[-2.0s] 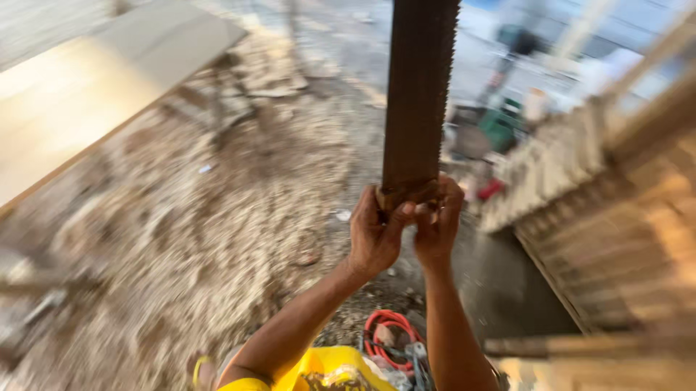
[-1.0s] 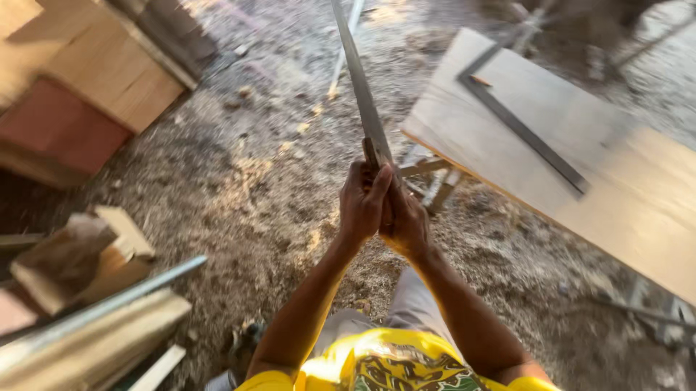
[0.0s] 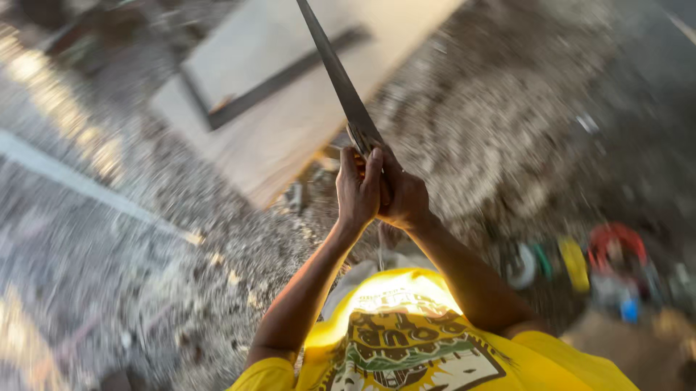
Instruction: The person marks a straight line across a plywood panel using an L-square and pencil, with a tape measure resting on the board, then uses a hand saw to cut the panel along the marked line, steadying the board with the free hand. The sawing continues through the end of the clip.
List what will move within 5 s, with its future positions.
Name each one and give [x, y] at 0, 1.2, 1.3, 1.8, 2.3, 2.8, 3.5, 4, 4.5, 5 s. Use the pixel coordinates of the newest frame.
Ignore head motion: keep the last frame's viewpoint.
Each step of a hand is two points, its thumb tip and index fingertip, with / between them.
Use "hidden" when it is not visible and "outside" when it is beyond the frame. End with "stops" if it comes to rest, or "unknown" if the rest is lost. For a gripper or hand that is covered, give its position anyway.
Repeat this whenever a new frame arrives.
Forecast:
hand saw with wooden handle: [348, 98] outside outside outside outside outside outside outside outside [131, 303]
left hand: [376, 152]/[366, 157] outside outside outside outside outside outside outside outside [171, 281]/[183, 282]
right hand: [362, 191]/[380, 143] outside outside outside outside outside outside outside outside [205, 292]/[166, 282]

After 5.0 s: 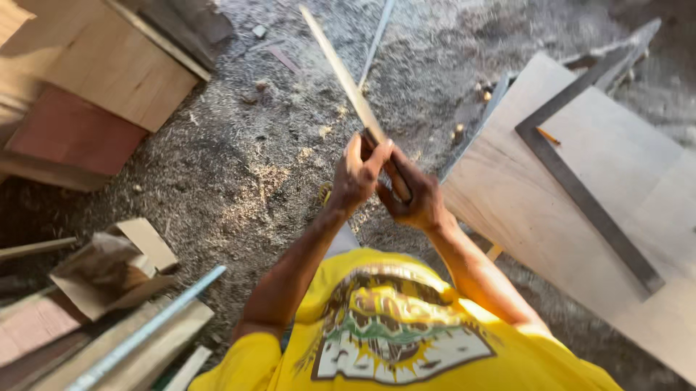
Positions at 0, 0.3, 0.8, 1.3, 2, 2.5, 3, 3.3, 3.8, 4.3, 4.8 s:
hand saw with wooden handle: [360, 104] outside outside outside outside outside outside outside outside outside outside
left hand: [386, 142]/[378, 147] [392, 42]/[382, 52] outside outside outside outside outside outside outside outside outside
right hand: [380, 185]/[392, 146] [383, 79]/[401, 43] outside outside outside outside outside outside outside outside outside

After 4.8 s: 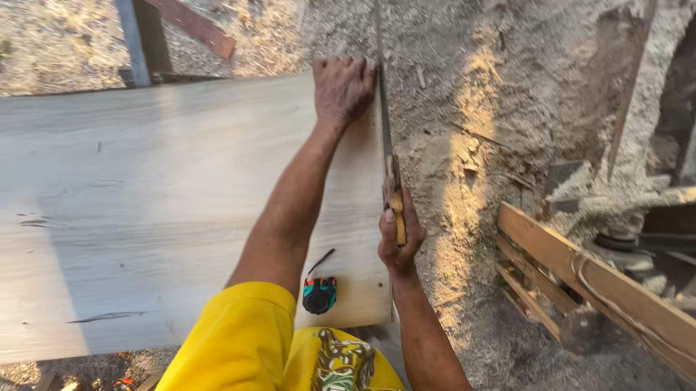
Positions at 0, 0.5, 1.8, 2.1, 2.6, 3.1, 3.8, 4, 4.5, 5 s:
hand saw with wooden handle: [387, 136] [386, 140] [386, 141] [384, 123] [384, 119] [382, 110] [385, 128] [387, 147] stops
right hand: [393, 217]/[405, 188] [390, 217]/[403, 187] [393, 217]/[406, 186] [391, 193]/[402, 166] [390, 183]/[400, 156] [387, 177]/[397, 151] [386, 204]/[405, 175] [392, 226]/[409, 195] [392, 228]/[408, 199] [397, 226]/[413, 196]

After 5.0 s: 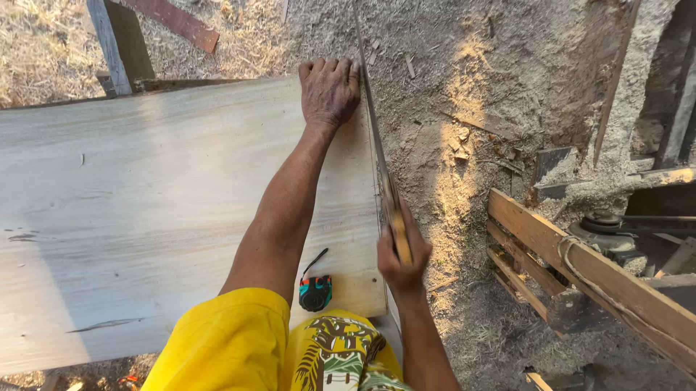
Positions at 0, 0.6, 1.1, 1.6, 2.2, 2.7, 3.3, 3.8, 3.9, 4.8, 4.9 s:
hand saw with wooden handle: [380, 152] [373, 103] [373, 103] [373, 96] [375, 106] [377, 113] [386, 171] [386, 180] [388, 185] [391, 198] [388, 187]
left hand: [357, 65]/[348, 76] [356, 66]/[349, 74] [354, 67]/[349, 75] [356, 67]/[349, 75] [356, 71]/[350, 78] [359, 74]/[352, 81] [360, 78]/[354, 85] [362, 80]/[354, 84] [362, 77]/[355, 83] [364, 84]/[358, 89] [363, 84]/[357, 89]
right hand: [389, 225]/[403, 196] [377, 164]/[387, 135] [376, 161]/[390, 130] [376, 151]/[386, 119] [376, 161]/[387, 131] [380, 166]/[394, 136] [392, 242]/[408, 213] [393, 248]/[408, 218] [397, 262]/[412, 229] [398, 278]/[412, 244] [395, 262]/[410, 232]

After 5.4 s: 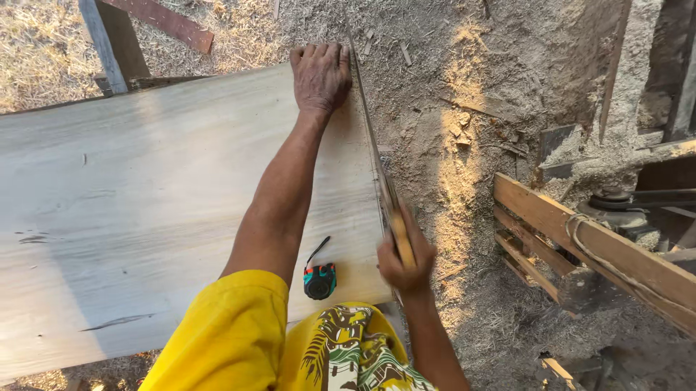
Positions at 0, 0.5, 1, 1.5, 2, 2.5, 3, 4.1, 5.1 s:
hand saw with wooden handle: [375, 154] [377, 159] [378, 163] [381, 170] [381, 171] [383, 178] [385, 181] [382, 167] [388, 183]
left hand: [346, 47]/[340, 53] [344, 50]/[339, 57] [346, 50]/[340, 61] [349, 51]/[342, 56] [348, 55]/[342, 63] [350, 55]/[344, 65] [351, 58]/[345, 68] [353, 63]/[348, 72] [357, 72]/[351, 79]
right hand: [390, 232]/[403, 199] [389, 231]/[400, 202] [393, 241]/[403, 210] [396, 252]/[406, 219] [398, 253]/[408, 220] [401, 262]/[413, 229] [401, 263]/[413, 229] [393, 229]/[404, 200] [404, 256]/[415, 224]

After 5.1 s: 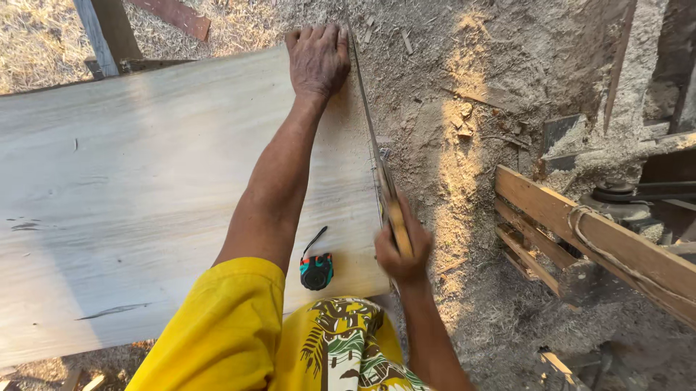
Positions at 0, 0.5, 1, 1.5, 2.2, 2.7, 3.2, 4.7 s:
hand saw with wooden handle: [374, 143] [376, 152] [365, 85] [383, 184] [381, 177] [378, 171] [375, 137] [359, 73]
left hand: [343, 28]/[338, 38] [344, 31]/[339, 40] [372, 101]/[340, 39] [361, 177]/[339, 86] [365, 186]/[339, 92] [363, 184]/[339, 89] stops
right hand: [390, 222]/[402, 187] [392, 231]/[403, 200] [354, 131]/[378, 93] [390, 259]/[404, 228] [394, 255]/[405, 220] [390, 247]/[401, 213] [377, 191]/[386, 162] [363, 116]/[368, 81]

